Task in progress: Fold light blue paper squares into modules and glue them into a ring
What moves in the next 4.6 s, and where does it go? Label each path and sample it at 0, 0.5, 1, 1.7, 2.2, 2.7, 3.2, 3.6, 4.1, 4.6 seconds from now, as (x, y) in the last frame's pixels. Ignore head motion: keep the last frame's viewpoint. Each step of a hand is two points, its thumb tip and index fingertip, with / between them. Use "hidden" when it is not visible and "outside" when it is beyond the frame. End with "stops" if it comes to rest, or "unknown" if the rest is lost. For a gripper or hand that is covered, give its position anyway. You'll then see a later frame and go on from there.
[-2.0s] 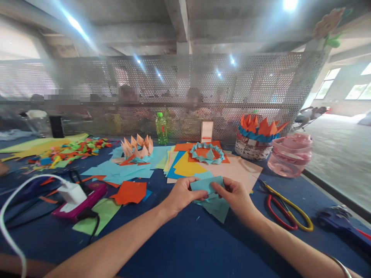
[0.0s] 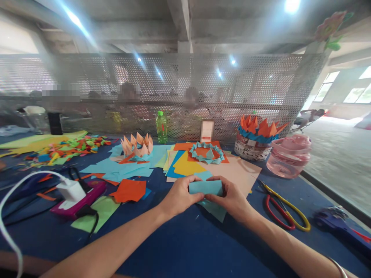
light blue paper square: (206, 187) (209, 184) (209, 184) (212, 180) (206, 186) (204, 185) (198, 181) (202, 186) (205, 182) (206, 182)
left hand: (205, 196)/(205, 186) (202, 192)/(200, 180) (206, 195)/(203, 183) (199, 185)/(197, 175) (207, 196)/(202, 175) (206, 196)/(200, 194) (201, 188)/(198, 185) (204, 194)/(202, 189) (196, 173)/(201, 182) (201, 186)/(204, 184)
right hand: (206, 195)/(207, 182) (210, 190)/(212, 178) (209, 191)/(211, 179) (213, 185)/(215, 175) (207, 194)/(209, 181) (207, 192)/(209, 180) (214, 184)/(216, 175) stops

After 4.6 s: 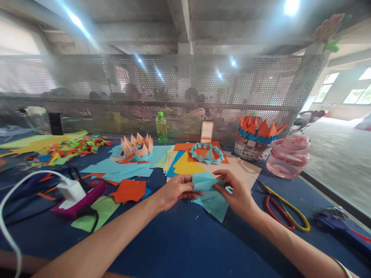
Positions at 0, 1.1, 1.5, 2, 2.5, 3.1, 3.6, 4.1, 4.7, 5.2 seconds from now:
left hand: (201, 186)/(204, 184) (204, 193)/(204, 182) (206, 196)/(209, 182) (205, 196)/(206, 187) (204, 193)/(204, 185) (205, 193)/(204, 186) (206, 191)/(202, 198) (204, 188)/(197, 195) (205, 189)/(200, 198) (204, 189)/(198, 194)
right hand: (215, 185)/(214, 175) (208, 189)/(210, 190) (208, 189)/(211, 193) (208, 189)/(212, 195) (208, 189)/(217, 177) (206, 189)/(213, 177) (208, 189)/(215, 175) (207, 187)/(214, 174) (205, 189)/(212, 175) (207, 187)/(214, 175)

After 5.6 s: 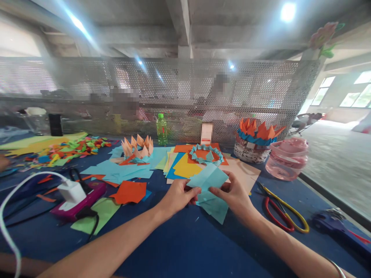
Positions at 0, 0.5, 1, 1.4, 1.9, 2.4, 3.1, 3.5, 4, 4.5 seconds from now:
light blue paper square: (208, 179) (201, 171) (211, 178) (212, 174) (203, 177) (202, 179) (204, 174) stops
left hand: (202, 189)/(199, 193) (199, 183)/(195, 191) (204, 194)/(204, 196) (194, 187)/(210, 179) (203, 192)/(209, 191) (204, 191)/(203, 192) (206, 186)/(204, 186) (205, 186)/(204, 189) (204, 185)/(199, 191) (204, 184)/(198, 192)
right hand: (210, 187)/(217, 174) (217, 179)/(220, 172) (211, 183)/(210, 185) (212, 186)/(214, 187) (209, 187)/(211, 189) (208, 191)/(210, 191) (207, 191)/(207, 188) (205, 191)/(207, 199) (203, 192)/(205, 202) (203, 193)/(204, 202)

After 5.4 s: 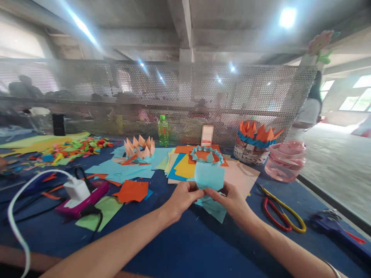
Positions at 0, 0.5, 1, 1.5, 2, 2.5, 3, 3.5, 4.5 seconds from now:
light blue paper square: (209, 177) (214, 181) (213, 182) (212, 183) (211, 185) (210, 185) (209, 185) (209, 185) (212, 179)
left hand: (208, 192)/(206, 194) (211, 198)/(208, 201) (209, 188)/(207, 192) (208, 187)/(202, 198) (204, 183)/(202, 193) (205, 183)/(202, 193) (205, 183)/(199, 194) (203, 186)/(198, 196) (214, 194)/(214, 205)
right hand: (207, 189)/(205, 188) (208, 189)/(208, 191) (208, 190)/(207, 193) (207, 190)/(208, 194) (207, 191)/(208, 194) (207, 190)/(209, 194) (207, 190)/(208, 193) (207, 190)/(208, 193) (211, 187)/(212, 196)

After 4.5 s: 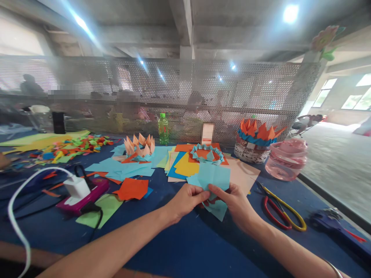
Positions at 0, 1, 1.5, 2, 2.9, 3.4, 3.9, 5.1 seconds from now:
light blue paper square: (212, 178) (207, 172) (207, 174) (208, 174) (209, 174) (211, 172) (209, 174) (216, 178)
left hand: (214, 192)/(214, 203) (209, 185)/(212, 193) (211, 189)/(211, 198) (213, 191)/(214, 200) (213, 191)/(211, 199) (212, 189)/(210, 198) (211, 190)/(210, 198) (217, 199)/(214, 206)
right hand: (211, 185)/(212, 194) (212, 184)/(219, 166) (210, 185)/(213, 189) (211, 185)/(216, 191) (211, 186)/(216, 190) (219, 182)/(218, 178) (210, 187)/(218, 170) (212, 186)/(212, 190)

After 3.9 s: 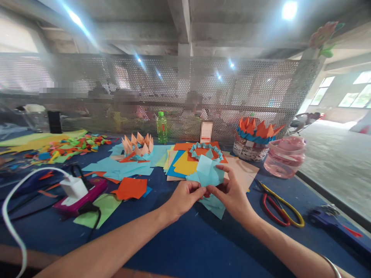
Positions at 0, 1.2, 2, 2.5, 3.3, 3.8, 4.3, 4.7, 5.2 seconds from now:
light blue paper square: (208, 172) (214, 176) (214, 177) (213, 178) (210, 182) (207, 178) (201, 179) stops
left hand: (210, 188)/(209, 196) (215, 197)/(213, 204) (212, 197)/(207, 203) (209, 186)/(203, 195) (202, 176)/(200, 189) (205, 182)/(201, 186) (195, 173)/(195, 175) (202, 179)/(203, 178) (202, 179)/(202, 178)
right hand: (209, 185)/(216, 168) (211, 184)/(211, 188) (212, 183)/(210, 179) (209, 184)/(208, 184) (211, 182)/(209, 186) (217, 178)/(219, 169) (215, 190)/(206, 180) (207, 193)/(203, 191) (206, 196)/(200, 189)

